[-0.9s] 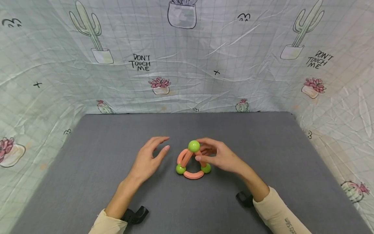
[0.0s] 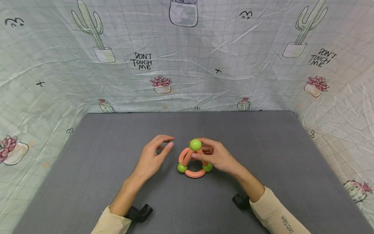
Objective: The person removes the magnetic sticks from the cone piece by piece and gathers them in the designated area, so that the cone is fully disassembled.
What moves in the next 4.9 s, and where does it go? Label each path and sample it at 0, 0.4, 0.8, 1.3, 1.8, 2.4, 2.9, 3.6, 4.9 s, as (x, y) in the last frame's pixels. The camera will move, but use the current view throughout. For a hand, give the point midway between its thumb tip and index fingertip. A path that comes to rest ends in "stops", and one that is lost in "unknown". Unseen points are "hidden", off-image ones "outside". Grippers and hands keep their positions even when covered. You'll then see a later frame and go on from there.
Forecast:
green magnetic ball: (195, 145) (195, 145) (195, 145) (195, 145) (195, 145) (196, 144) (196, 143) (195, 143) (186, 139)
left hand: (173, 142) (180, 141) (180, 141) (185, 141) (192, 142) (195, 144) (197, 145) (195, 145) (187, 139)

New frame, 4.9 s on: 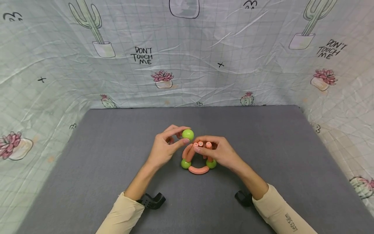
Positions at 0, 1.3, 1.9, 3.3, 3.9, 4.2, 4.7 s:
green magnetic ball: (188, 135) (159, 128) (151, 129) (140, 129) stops
left hand: (188, 136) (159, 128) (151, 128) (137, 129) (137, 128) (143, 127) (170, 142)

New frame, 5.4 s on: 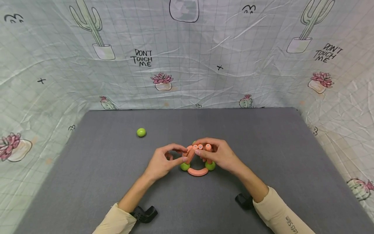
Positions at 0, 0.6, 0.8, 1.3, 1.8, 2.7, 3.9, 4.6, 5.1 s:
straight salmon magnetic stick: (191, 155) (191, 155) (191, 154) (187, 154) (181, 155) (171, 158) (165, 165) stops
left hand: (186, 155) (189, 157) (189, 157) (188, 157) (183, 158) (171, 161) (165, 168) (168, 161) (177, 149)

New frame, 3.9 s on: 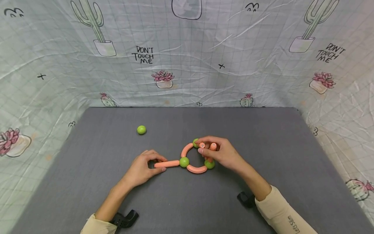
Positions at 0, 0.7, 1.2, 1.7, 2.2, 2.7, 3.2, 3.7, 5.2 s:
straight salmon magnetic stick: (167, 164) (159, 166) stops
straight salmon magnetic stick: (201, 145) (201, 145) (200, 142) (199, 141) (198, 141) (198, 142) (198, 147) (198, 150) (199, 156)
left hand: (165, 166) (168, 159) (177, 147) (187, 143) (196, 142) (198, 143) (197, 148) (197, 154) (198, 163)
right hand: (197, 148) (200, 146) (200, 145) (200, 144) (200, 144) (201, 145) (203, 147) (206, 147) (211, 148)

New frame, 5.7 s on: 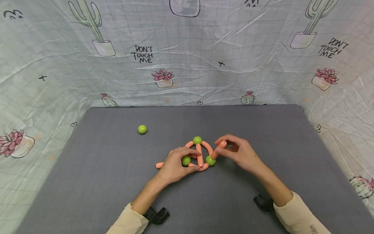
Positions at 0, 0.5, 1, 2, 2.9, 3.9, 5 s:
straight salmon magnetic stick: (219, 150) (225, 154) (229, 159) (228, 164) stops
right hand: (215, 148) (225, 153) (228, 160) (235, 164) (232, 159) (212, 146) (196, 141)

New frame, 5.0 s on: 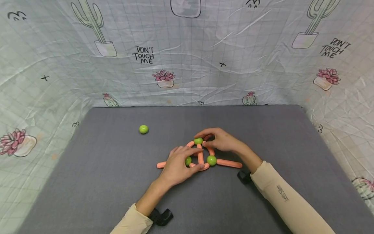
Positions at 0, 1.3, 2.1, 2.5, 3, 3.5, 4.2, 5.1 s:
straight salmon magnetic stick: (200, 155) (199, 156) (198, 153) (189, 146) (179, 143) (171, 144) (159, 147) (150, 145)
left hand: (203, 159) (203, 160) (201, 157) (193, 150) (182, 147) (172, 147) (155, 146) (146, 145)

